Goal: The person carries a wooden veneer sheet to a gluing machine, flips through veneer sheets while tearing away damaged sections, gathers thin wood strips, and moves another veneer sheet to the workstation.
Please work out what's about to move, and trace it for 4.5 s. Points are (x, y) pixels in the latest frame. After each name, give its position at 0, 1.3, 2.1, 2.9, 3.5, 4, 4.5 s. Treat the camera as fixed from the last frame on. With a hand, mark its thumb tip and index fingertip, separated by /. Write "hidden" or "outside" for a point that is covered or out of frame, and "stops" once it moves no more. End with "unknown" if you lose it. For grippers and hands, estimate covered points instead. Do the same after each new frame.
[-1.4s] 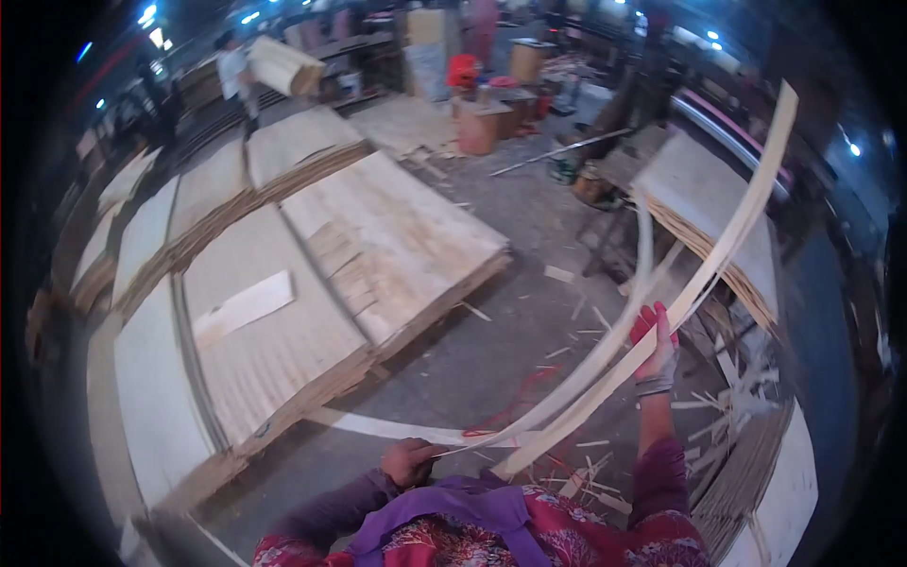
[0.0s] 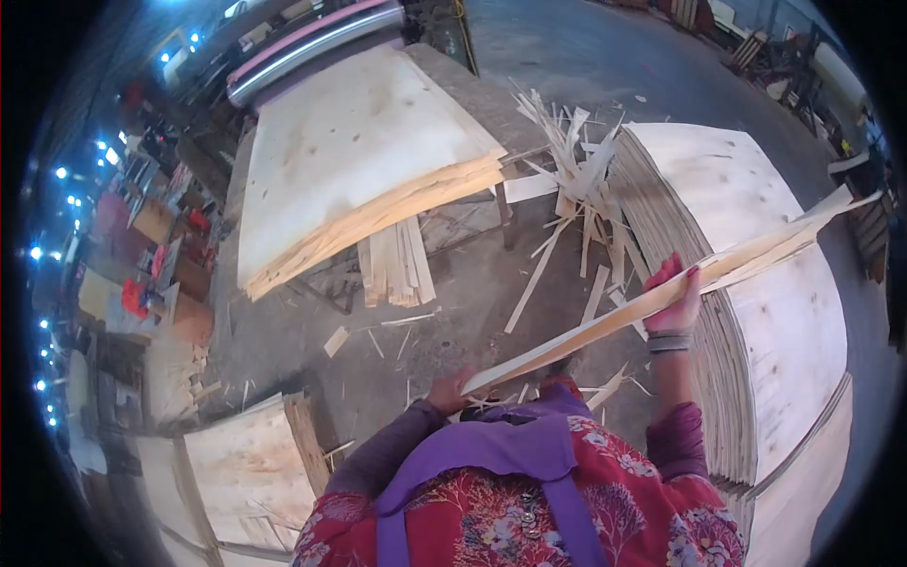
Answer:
bundle of long thin wood strips: (666, 295) (600, 28) hidden hidden hidden hidden hidden
left hand: (481, 398)/(475, 370) (587, 109)/(585, 120) (596, 52)/(579, 53) (545, 11)/(537, 10) outside (532, 11)/(526, 10) (507, 77)/(502, 82)
right hand: (699, 268)/(678, 253) (683, 157)/(678, 160) (622, 56)/(613, 56) (643, 4)/(633, 2) (640, 21)/(633, 14) (643, 10)/(626, 5) (639, 52)/(620, 53)

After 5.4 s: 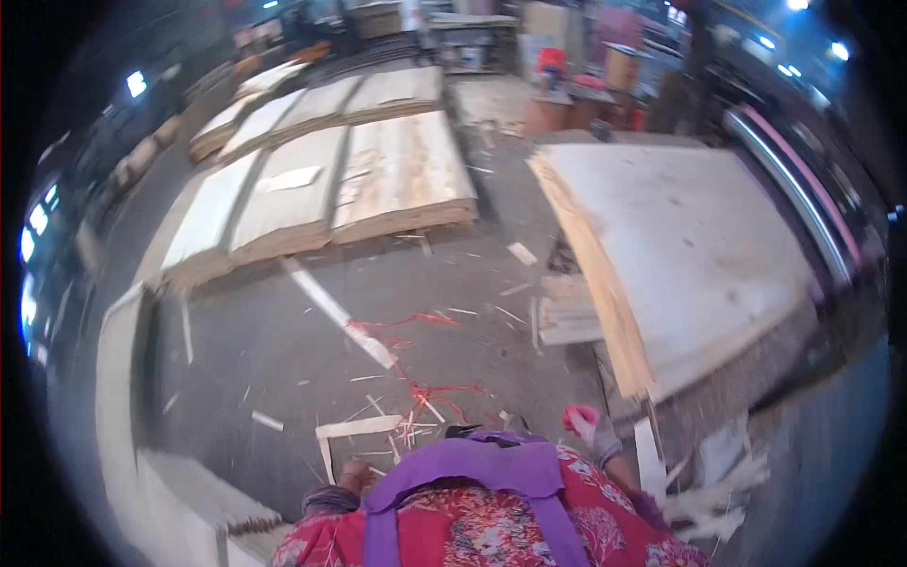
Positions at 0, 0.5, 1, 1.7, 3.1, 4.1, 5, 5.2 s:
left hand: (369, 464)/(372, 467) (403, 393)/(403, 390) (359, 485)/(359, 487) (283, 376)/(286, 382) (192, 310)/(197, 313) (196, 296)/(199, 301) (191, 282)/(195, 286) (193, 287)/(196, 291)
right hand: (573, 411)/(567, 413) (527, 317)/(522, 321) (423, 318)/(424, 321) (370, 285)/(373, 289) (245, 216)/(246, 220) (221, 228)/(230, 232) (210, 221)/(213, 227) (202, 209)/(205, 214)

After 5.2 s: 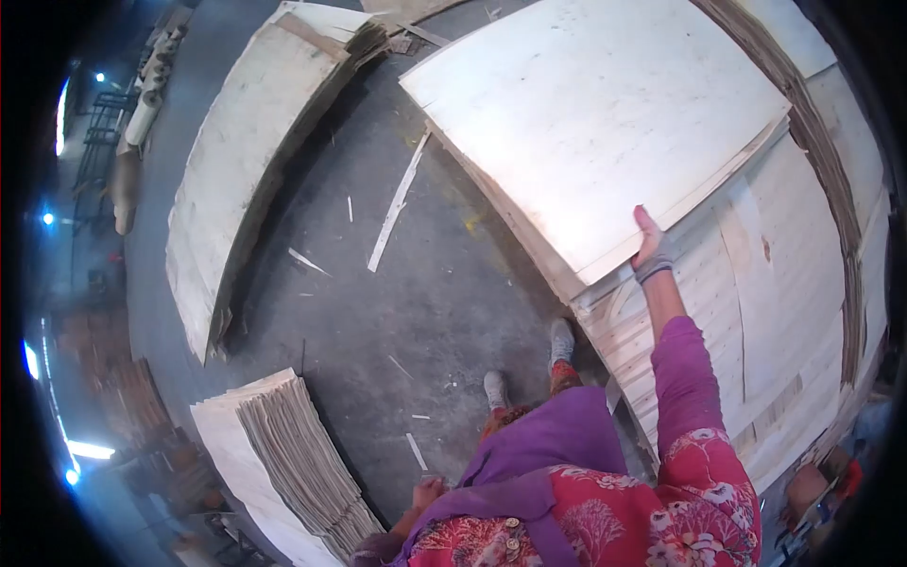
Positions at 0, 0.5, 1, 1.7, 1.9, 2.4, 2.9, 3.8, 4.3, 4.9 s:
bunch of large pale veneer sheets: (607, 120) (609, 270) (603, 266) (648, 248) (655, 246) (663, 260) (670, 276) (589, 445) outside outside
left hand: (442, 481)/(443, 481) (398, 450)/(403, 451) (426, 301)/(423, 302) (477, 275)/(486, 283) (494, 282)/(501, 276) (506, 308)/(504, 284) (499, 300)/(490, 292) (440, 418)/(431, 384) outside outside
right hand: (639, 209)/(628, 207) (685, 436)/(680, 423) (699, 456)/(694, 452) (718, 428)/(715, 424) (708, 424)/(708, 420) (708, 427)/(724, 416) (711, 426)/(715, 420) (600, 553)/(615, 547) outside outside

